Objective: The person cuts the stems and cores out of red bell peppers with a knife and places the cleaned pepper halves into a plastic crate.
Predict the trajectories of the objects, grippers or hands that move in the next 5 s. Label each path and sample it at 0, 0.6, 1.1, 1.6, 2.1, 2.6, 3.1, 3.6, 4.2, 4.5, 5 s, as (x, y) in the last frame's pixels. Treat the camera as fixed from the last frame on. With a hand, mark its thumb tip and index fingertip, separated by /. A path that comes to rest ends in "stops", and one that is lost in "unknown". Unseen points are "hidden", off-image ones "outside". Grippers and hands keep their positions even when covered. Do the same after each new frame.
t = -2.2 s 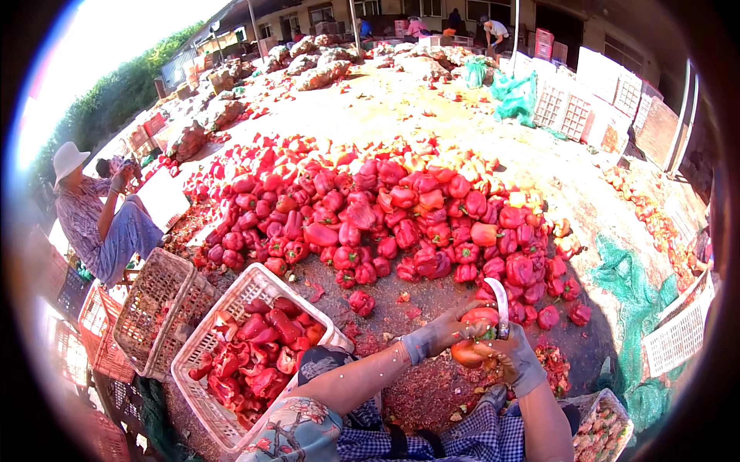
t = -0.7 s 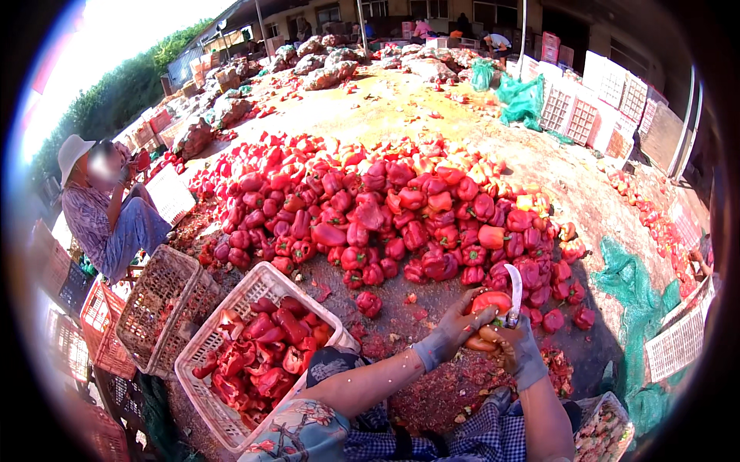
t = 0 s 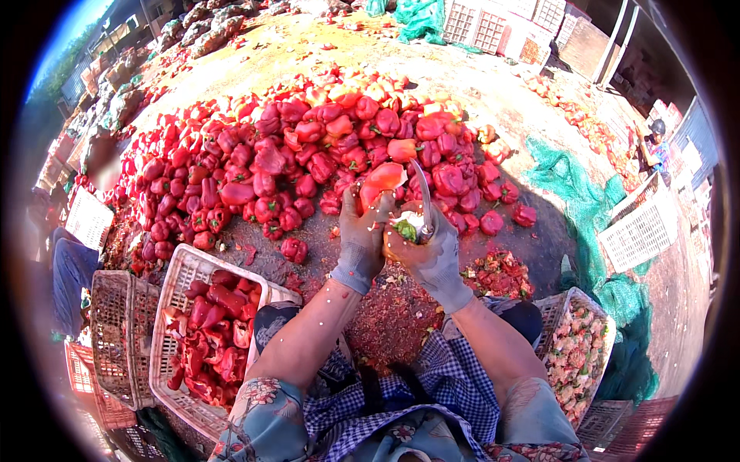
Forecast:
curved knife: (425, 201) (441, 200) (428, 217) (506, 207) (493, 218) (435, 226) (424, 226) (467, 208) (480, 197) (472, 196) (426, 229)
orange-red bell pepper: (383, 194) (397, 217) (389, 227) (355, 210) (398, 225) (418, 239) (411, 241) (381, 207) (423, 216) (402, 204) (383, 184)
pepper core with green stem: (408, 225) (412, 233) (410, 252) (489, 230) hidden hidden hidden hidden hidden hidden hidden
left hand: (389, 194)/(377, 184) (399, 203)/(385, 178) (386, 205)/(386, 176) (365, 221)/(360, 189) (387, 205)/(406, 202) (412, 221)/(419, 205) (408, 219)/(410, 203) (359, 187)/(373, 182) (395, 195)/(411, 189) (376, 190)/(378, 177) (382, 197)/(359, 171)
right hand: (392, 235)/(408, 216) (404, 243)/(403, 219) (400, 270)/(397, 230) (475, 245)/(485, 220) (471, 247)/(473, 237) (425, 253)/(423, 244) (408, 262)/(408, 256) (450, 240)/(462, 209) (452, 228)/(442, 213) (435, 230)/(432, 210) (414, 260)/(418, 245)

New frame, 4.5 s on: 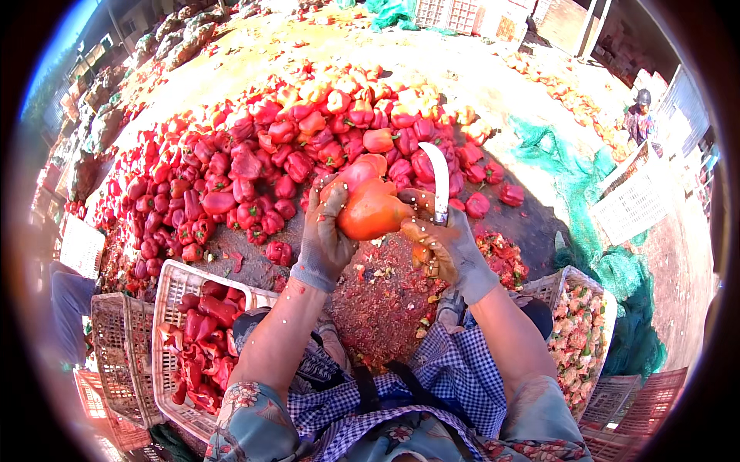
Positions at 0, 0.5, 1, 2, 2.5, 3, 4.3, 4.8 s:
curved knife: (442, 182) (398, 220) (433, 194) (465, 186) (448, 196) (439, 200) (431, 210) (429, 209)
orange-red bell pepper: (369, 199) (345, 181) (202, 185) (252, 410) hidden hidden hidden hidden
left hand: (340, 188)/(343, 173) (346, 194)/(319, 170) (200, 183)/(165, 160) (261, 416)/(239, 407) (286, 408)/(270, 400) (219, 373)/(190, 362) (279, 315)/(269, 307) (278, 307)/(276, 302)
right hand: (405, 222)/(402, 200) (390, 254)/(392, 238) (415, 230)/(411, 225) (451, 214)/(452, 210) (434, 225)/(437, 223) (427, 231)/(434, 227) (419, 238)/(423, 241) (416, 240)/(419, 237)

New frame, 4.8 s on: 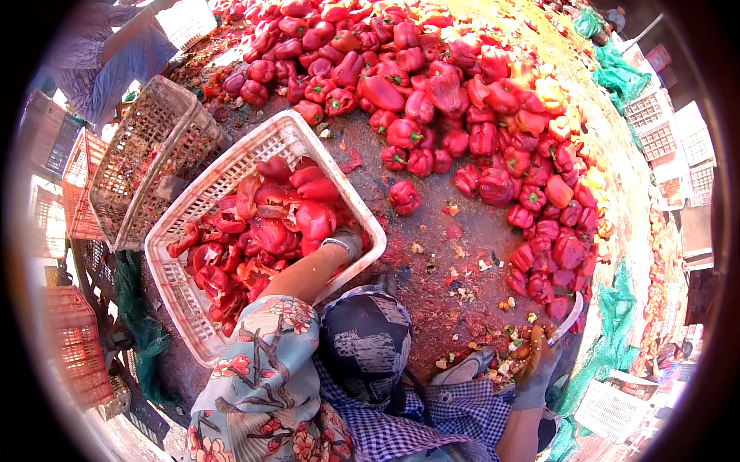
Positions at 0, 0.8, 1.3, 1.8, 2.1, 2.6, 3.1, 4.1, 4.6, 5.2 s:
curved knife: (569, 320) (556, 325) (558, 317) (554, 321) (554, 323) (551, 316) (560, 317) (558, 320) (560, 315) (566, 301)
left hand: (356, 236)/(355, 227) (335, 234)/(317, 223) (336, 217)/(336, 207) (329, 186)/(320, 168) (312, 177)/(309, 157) (292, 209)/(292, 180) (296, 272)/(273, 228) (253, 293)/(240, 269) (220, 245)/(203, 228) (229, 237)/(209, 233)
right hand: (541, 330)/(541, 325) (529, 333)/(530, 330) (528, 330)/(532, 325) (522, 333)/(528, 330) (522, 331)/(527, 325) (525, 326)/(526, 322) (532, 324)/(532, 321) (531, 329)/(533, 324) (531, 322)/(535, 320) (540, 306)/(540, 308)

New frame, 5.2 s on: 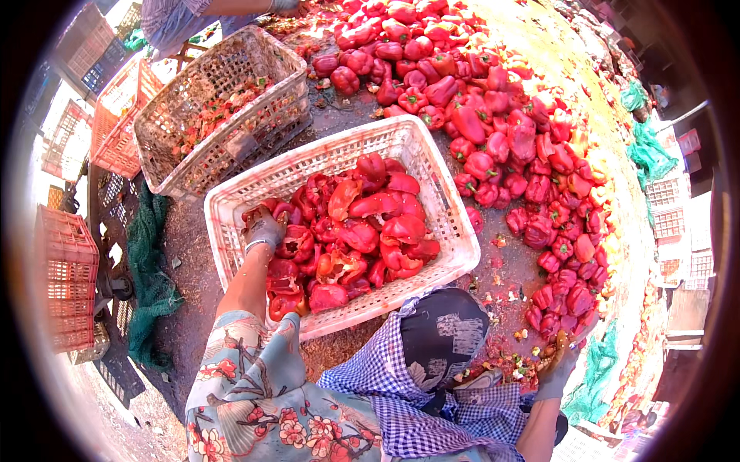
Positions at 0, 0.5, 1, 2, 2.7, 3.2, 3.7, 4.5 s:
curved knife: (585, 331) (578, 334) (612, 334) (605, 378) (608, 366) (595, 342) (577, 329) (570, 322)
red bell pepper: hidden hidden hidden (556, 287) (564, 298) (596, 312) (594, 317) (585, 311)
left hand: (284, 216)/(259, 206) (366, 184)/(353, 149) (358, 176)/(356, 144) (556, 289)/(563, 269) (572, 293)/(569, 290) (599, 314)/(612, 290) (593, 322)/(606, 298) (589, 305)/(599, 292)
right hand: (565, 332)/(564, 335) (557, 336)/(557, 335) (595, 334)/(594, 330) (603, 374)/(600, 365) (603, 363)/(603, 359) (575, 355)/(581, 351) (551, 347)/(556, 342) (545, 344)/(558, 337)

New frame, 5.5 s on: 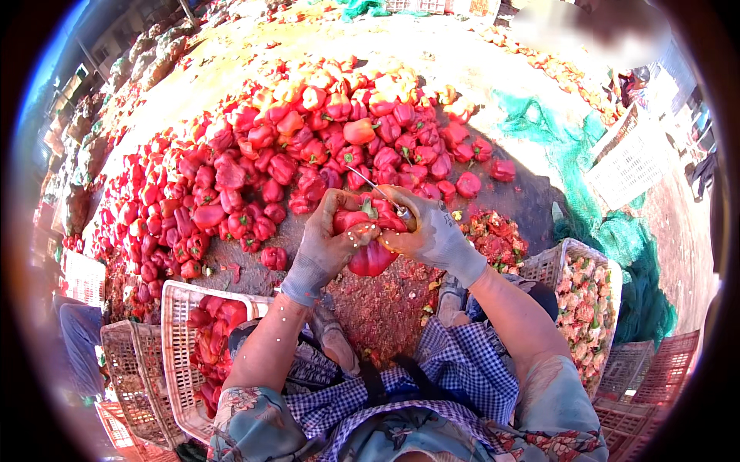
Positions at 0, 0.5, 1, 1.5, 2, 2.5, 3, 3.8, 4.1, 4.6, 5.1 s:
curved knife: (379, 191) (420, 175) (421, 149) (419, 156) (434, 152) (424, 134) (320, 119) (359, 183) (390, 165) (431, 150) (548, 188)
red bell pepper: (369, 237) (376, 246) (361, 231) (343, 218) (337, 201) (283, 211) (278, 213) (360, 241) (380, 237) (393, 237) (312, 240)
red bell pepper half: hidden hidden hidden hidden (386, 207) (401, 175) (243, 158) hidden hidden hidden hidden
pepper core with green stem: hidden hidden hidden hidden hidden hidden hidden hidden hidden (418, 198) (539, 192)
left hand: (380, 230)/(360, 208) (374, 236)/(358, 214) (335, 208)/(333, 198) (323, 182)/(309, 184) (305, 174)/(281, 175) (265, 183)/(258, 186) (235, 200)/(271, 178) (368, 225)/(365, 201) (391, 220)/(390, 202) (408, 223)/(403, 206) (330, 224)/(321, 198)
right hand: (387, 236)/(384, 190) (398, 229)/(384, 202) (389, 206)/(377, 185) (385, 203)/(380, 184) (405, 184)/(405, 172) (417, 161)/(418, 144) (302, 134)/(301, 116) (376, 218)/(380, 194) (390, 208)/(399, 187) (413, 190)/(426, 182) (535, 198)/(547, 182)

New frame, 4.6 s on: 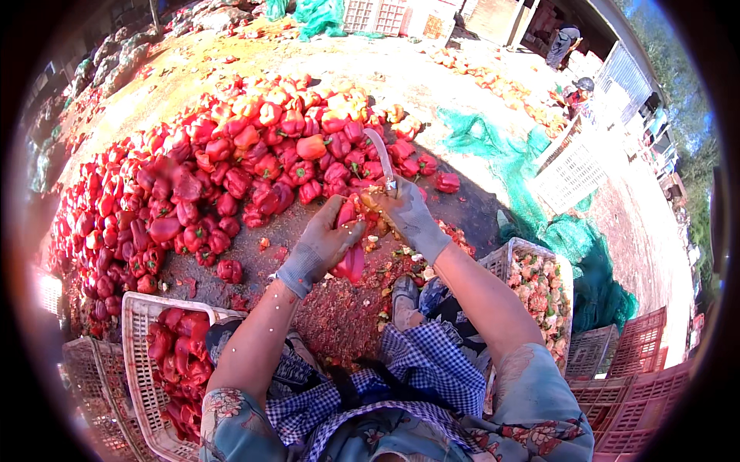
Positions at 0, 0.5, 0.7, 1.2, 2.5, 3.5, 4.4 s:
curved knife: (384, 159) (492, 189) (551, 240) (368, 183) (373, 202) (318, 226) (336, 198)
red bell pepper: (350, 239) (274, 244) (175, 279) hidden hidden hidden hidden
pepper core with green stem: (372, 203) (484, 193) (547, 251) hidden hidden hidden hidden
red bell pepper: hidden hidden hidden hidden (305, 199) (303, 188) (332, 235)
left hand: (365, 224)/(358, 211) (292, 226)/(282, 204) (186, 266)/(173, 251) (235, 229)/(229, 199) (305, 203)/(291, 187) (304, 186)/(278, 177) (339, 222)/(318, 213)
right hand: (368, 196)/(379, 189) (481, 199)/(491, 185) (544, 244)/(552, 229) (373, 214)/(375, 200) (364, 236)/(360, 228) (326, 263)/(325, 252) (343, 232)/(342, 209)

